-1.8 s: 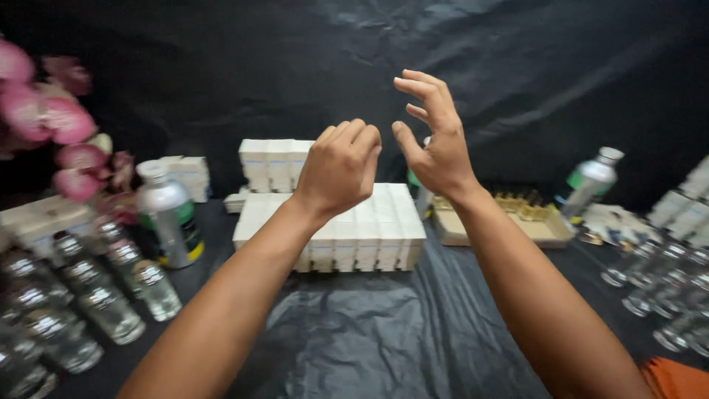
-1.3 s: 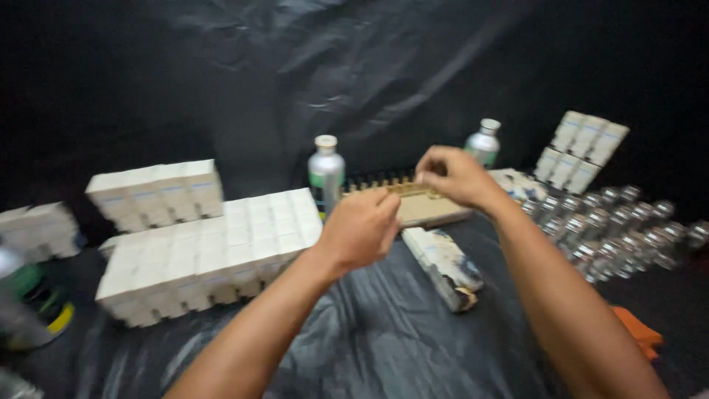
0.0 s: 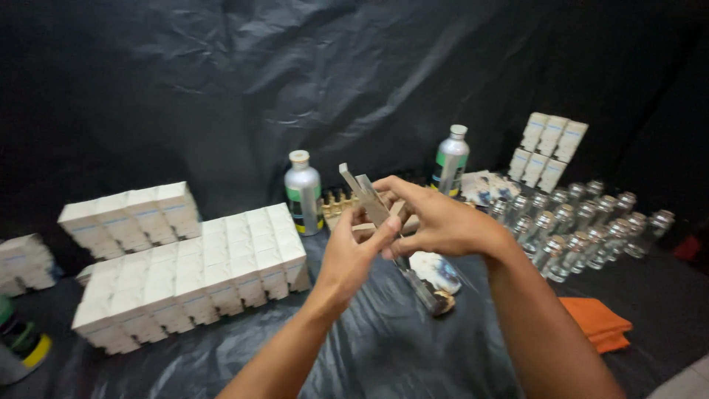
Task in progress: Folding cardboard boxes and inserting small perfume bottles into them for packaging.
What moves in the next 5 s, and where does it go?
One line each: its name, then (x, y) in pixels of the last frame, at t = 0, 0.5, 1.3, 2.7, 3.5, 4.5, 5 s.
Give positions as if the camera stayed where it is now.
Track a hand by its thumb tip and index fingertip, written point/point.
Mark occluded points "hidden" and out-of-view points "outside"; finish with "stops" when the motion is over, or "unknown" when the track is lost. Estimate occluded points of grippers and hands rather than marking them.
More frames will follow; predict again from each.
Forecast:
cream and blue printed perfume box: (374, 211) (249, 234) (190, 242) (190, 246) (190, 243) (186, 245) (203, 250)
left hand: (405, 214)/(374, 207) (278, 255)/(267, 211) (218, 243)/(216, 231) (198, 230)/(199, 222) (187, 232)/(187, 226) (208, 243)/(195, 219) (230, 275)/(221, 231)
right hand: (382, 256)/(364, 200) (278, 291)/(250, 208) (230, 229)/(251, 216) (244, 204)/(246, 217) (246, 207)/(253, 213) (234, 235)/(224, 199) (257, 172)/(256, 169)

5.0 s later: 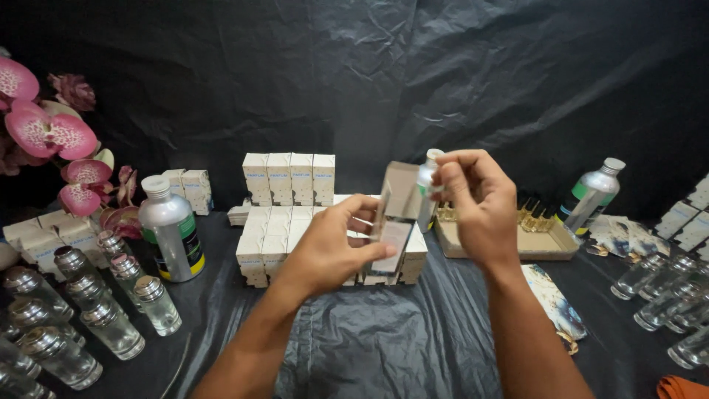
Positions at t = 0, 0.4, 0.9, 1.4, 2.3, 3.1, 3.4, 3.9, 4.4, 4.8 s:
cream and blue printed perfume box: (394, 225) (403, 248) (405, 248) (405, 250) (405, 250) (405, 251) (404, 251) (374, 212) (397, 256) (401, 257)
left hand: (394, 253)/(386, 210) (401, 274)/(398, 229) (401, 275)/(396, 229) (399, 276)/(396, 231) (399, 277)/(398, 234) (397, 277)/(396, 237) (398, 278)/(397, 237) (394, 219)/(333, 177) (391, 281)/(394, 239) (396, 280)/(396, 245)
right hand: (445, 163)/(438, 160) (421, 188)/(418, 186) (416, 202)/(408, 192) (420, 205)/(408, 190) (415, 206)/(408, 194) (422, 208)/(407, 198) (413, 208)/(405, 196) (398, 247)/(391, 204) (405, 269)/(393, 210) (416, 211)/(410, 207)

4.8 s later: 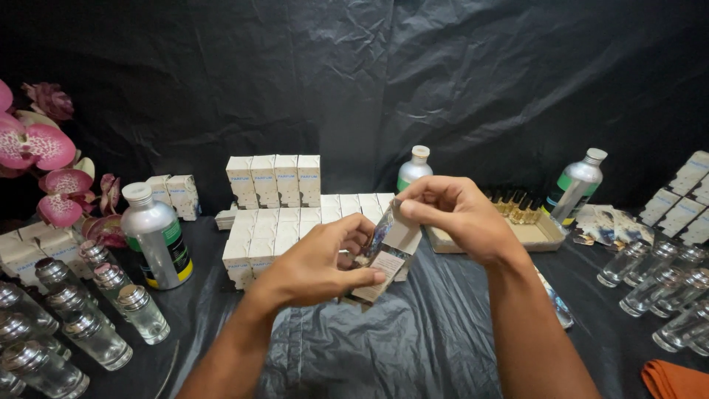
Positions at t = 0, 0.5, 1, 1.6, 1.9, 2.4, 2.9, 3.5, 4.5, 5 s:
cream and blue printed perfume box: (385, 255) (384, 260) (388, 262) (387, 260) (388, 263) (388, 264) (385, 249) (378, 237) (377, 246) (367, 217)
left hand: (380, 278)/(380, 243) (385, 282)/(381, 239) (389, 287)/(382, 240) (387, 286)/(379, 237) (390, 288)/(383, 240) (388, 286)/(383, 240) (387, 273)/(382, 225) (384, 249)/(377, 191) (381, 247)/(368, 190) (362, 211)/(332, 188)
right hand: (399, 208)/(393, 204) (394, 212)/(386, 205) (390, 212)/(388, 206) (397, 212)/(388, 206) (389, 212)/(385, 210) (396, 214)/(388, 207) (404, 194)/(402, 177) (400, 202)/(386, 199) (390, 209)/(383, 204) (387, 251)/(385, 193)

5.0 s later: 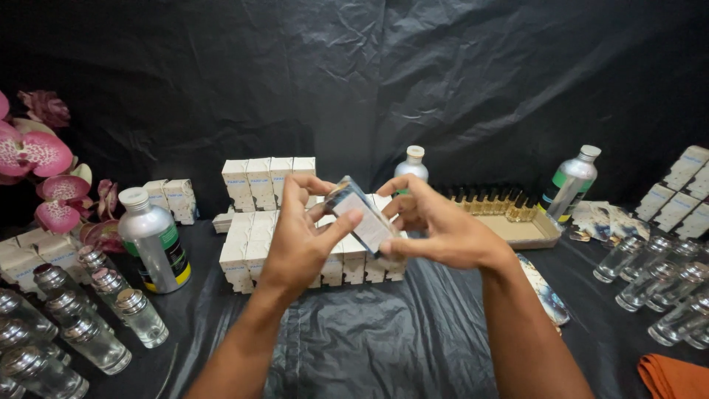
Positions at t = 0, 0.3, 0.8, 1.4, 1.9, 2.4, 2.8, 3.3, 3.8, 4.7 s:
cream and blue printed perfume box: (361, 217) (387, 225) (452, 249) (468, 262) (437, 281) (350, 292) (332, 301) stops
small perfume bottle with black cap: (528, 209) (520, 211) (512, 212) (507, 213) (493, 179) (364, 248) (332, 279) hidden hidden hidden
left hand: (356, 212)/(327, 189) (376, 253)/(361, 192) (459, 271)/(441, 246) (471, 276)/(458, 255) (439, 298)/(429, 276) (354, 301)/(339, 279) (341, 311)/(328, 285) (343, 309)/(329, 285) (340, 307)/(319, 264) (335, 302)/(334, 282)
right hand: (382, 251)/(379, 194) (409, 225)/(412, 165) (502, 169)/(501, 166) (511, 214)/(506, 201) (509, 171)/(502, 165) (373, 234)/(370, 231) (342, 280)/(334, 273) (342, 285)/(328, 262) (351, 264)/(360, 266) (344, 275)/(334, 268)

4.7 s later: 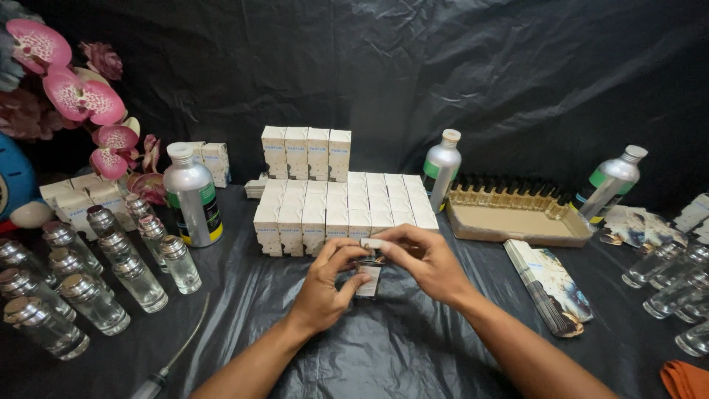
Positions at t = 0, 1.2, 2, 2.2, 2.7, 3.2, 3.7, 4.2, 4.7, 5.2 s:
cream and blue printed perfume box: (369, 273) (375, 273) (377, 151) (367, 151) (359, 153) (358, 153) (359, 150) stops
cream and blue printed perfume box: (554, 283) (554, 283) (554, 283) (554, 283) (554, 283) (554, 283) (554, 283) (554, 283) (554, 279) (583, 243)
left hand: (369, 274)/(370, 255) (374, 280)/(372, 238) (342, 157)/(345, 127) (342, 158)/(346, 129) (339, 153)/(346, 133) (341, 156)/(347, 133) (389, 144)/(390, 138) (524, 251)/(524, 244) (535, 288)/(535, 287) (582, 249)/(551, 235)
right hand: (383, 248)/(373, 241) (382, 276)/(375, 258) (386, 148)/(381, 128) (377, 147)/(370, 128) (366, 149)/(359, 133) (364, 154)/(357, 134) (406, 146)/(402, 126) (535, 244)/(537, 234) (545, 289)/(562, 283) (575, 250)/(577, 248)

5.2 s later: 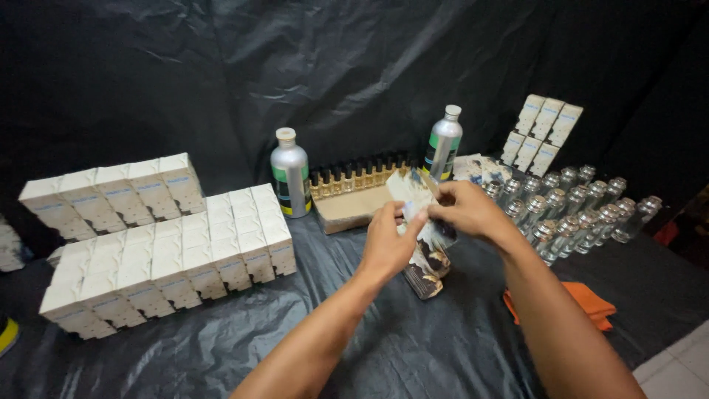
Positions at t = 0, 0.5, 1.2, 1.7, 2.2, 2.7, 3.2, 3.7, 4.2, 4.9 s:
cream and blue printed perfume box: (422, 208) (292, 202) (165, 205) (162, 218) (156, 200) (164, 217) (154, 206) (158, 212) (149, 214) (182, 232)
left hand: (424, 214)/(403, 206) (326, 205)/(303, 172) (189, 206)/(186, 214) (180, 213)/(167, 195) (170, 210)/(169, 207) (166, 205)/(168, 203) (155, 206)/(162, 201) (154, 208)/(153, 204) (160, 212)/(147, 201) (213, 261)/(197, 215)
right hand: (425, 213)/(428, 210) (315, 235)/(299, 161) (203, 208)/(227, 193) (221, 195)/(225, 189) (201, 201)/(229, 202) (223, 183)/(228, 191) (210, 191)/(230, 198) (206, 188)/(226, 196) (214, 214)/(202, 163) (231, 185)/(223, 149)

